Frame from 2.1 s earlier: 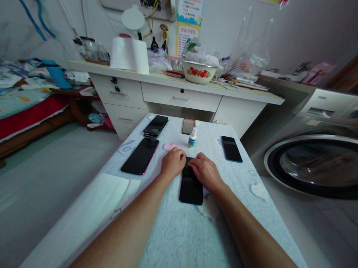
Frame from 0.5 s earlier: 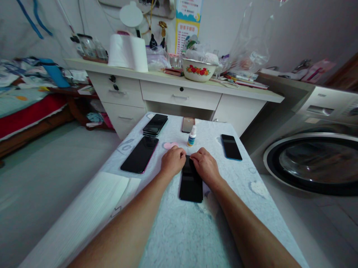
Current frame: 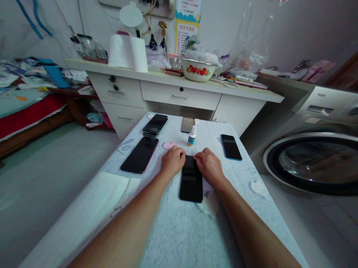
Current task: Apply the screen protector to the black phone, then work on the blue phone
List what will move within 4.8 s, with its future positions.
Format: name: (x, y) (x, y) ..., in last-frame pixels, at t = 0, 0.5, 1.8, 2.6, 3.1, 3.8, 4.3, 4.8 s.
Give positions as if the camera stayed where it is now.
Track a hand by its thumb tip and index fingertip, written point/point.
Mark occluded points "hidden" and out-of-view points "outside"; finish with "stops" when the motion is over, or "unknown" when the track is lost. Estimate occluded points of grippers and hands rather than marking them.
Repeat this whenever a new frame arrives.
small yellowish cleaning wipe: (195, 158) (198, 159) (197, 159) (197, 168) (197, 168) (198, 162) (196, 166) (195, 163)
right hand: (197, 158)/(194, 159) (201, 158)/(198, 159) (199, 158)/(197, 159) (199, 168)/(199, 169) (199, 169)/(199, 170) (200, 162)/(198, 162) (198, 166)/(197, 168) (198, 163)/(196, 165)

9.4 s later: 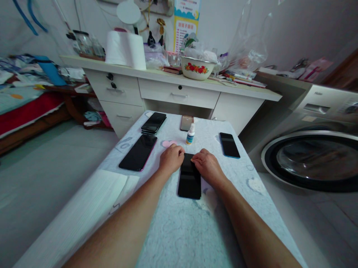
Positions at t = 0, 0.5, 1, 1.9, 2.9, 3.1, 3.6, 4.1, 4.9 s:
small yellowish cleaning wipe: (191, 161) (195, 157) (191, 160) (193, 159) (190, 161) (188, 161) (193, 157) (197, 155) (186, 166)
right hand: (194, 160)/(192, 161) (197, 157)/(195, 158) (194, 160)/(192, 161) (195, 158)/(194, 159) (192, 161)/(191, 162) (191, 161)/(189, 163) (195, 157)/(193, 158) (199, 154)/(197, 157) (189, 164)/(186, 167)

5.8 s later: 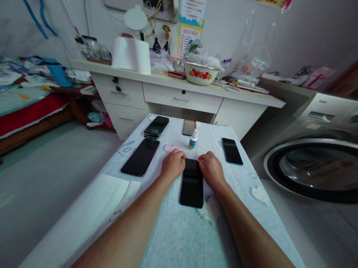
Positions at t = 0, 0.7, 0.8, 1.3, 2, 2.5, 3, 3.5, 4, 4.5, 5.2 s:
small yellowish cleaning wipe: (197, 160) (189, 166) (189, 168) (187, 169) (195, 160) (188, 159) (185, 158) (184, 166) (183, 175) (183, 184) (188, 171)
right hand: (200, 159)/(198, 162) (192, 166)/(189, 168) (192, 167)/(189, 170) (190, 169)/(187, 171) (197, 160)/(195, 162) (191, 159)/(189, 161) (187, 159)/(185, 160) (187, 166)/(184, 168) (185, 174)/(182, 177) (186, 182)/(182, 186) (190, 171)/(187, 171)

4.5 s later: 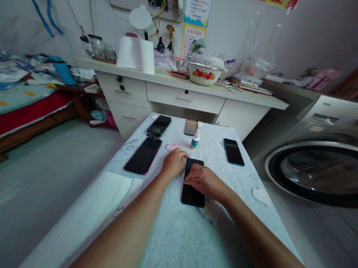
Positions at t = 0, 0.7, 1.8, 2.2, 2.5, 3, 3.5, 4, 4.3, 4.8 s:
small yellowish cleaning wipe: (185, 182) (190, 170) (192, 174) (193, 173) (193, 173) (191, 176) (189, 179) (182, 195) (182, 190) (185, 185)
right hand: (188, 181)/(184, 185) (192, 170)/(188, 170) (194, 174)/(191, 175) (195, 173)/(192, 173) (196, 173)/(192, 175) (193, 176)/(191, 178) (192, 179)/(189, 182) (185, 194)/(184, 199) (185, 189)/(183, 193) (187, 184)/(184, 187)

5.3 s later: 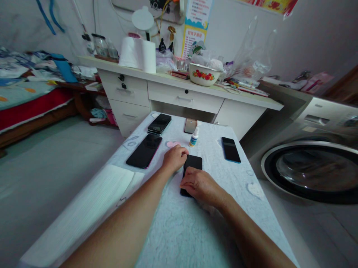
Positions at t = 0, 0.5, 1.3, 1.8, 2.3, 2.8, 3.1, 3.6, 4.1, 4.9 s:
small yellowish cleaning wipe: (181, 187) (181, 195) (188, 180) (186, 196) (192, 183) (188, 193) (190, 183) (186, 190) (191, 198) (185, 196)
right hand: (184, 187)/(183, 191) (185, 195)/(182, 199) (191, 181)/(188, 182) (188, 196)/(185, 199) (194, 184)/(192, 185) (191, 192)/(188, 195) (192, 183)/(190, 185) (189, 190)/(186, 194) (196, 197)/(192, 201) (188, 196)/(185, 199)

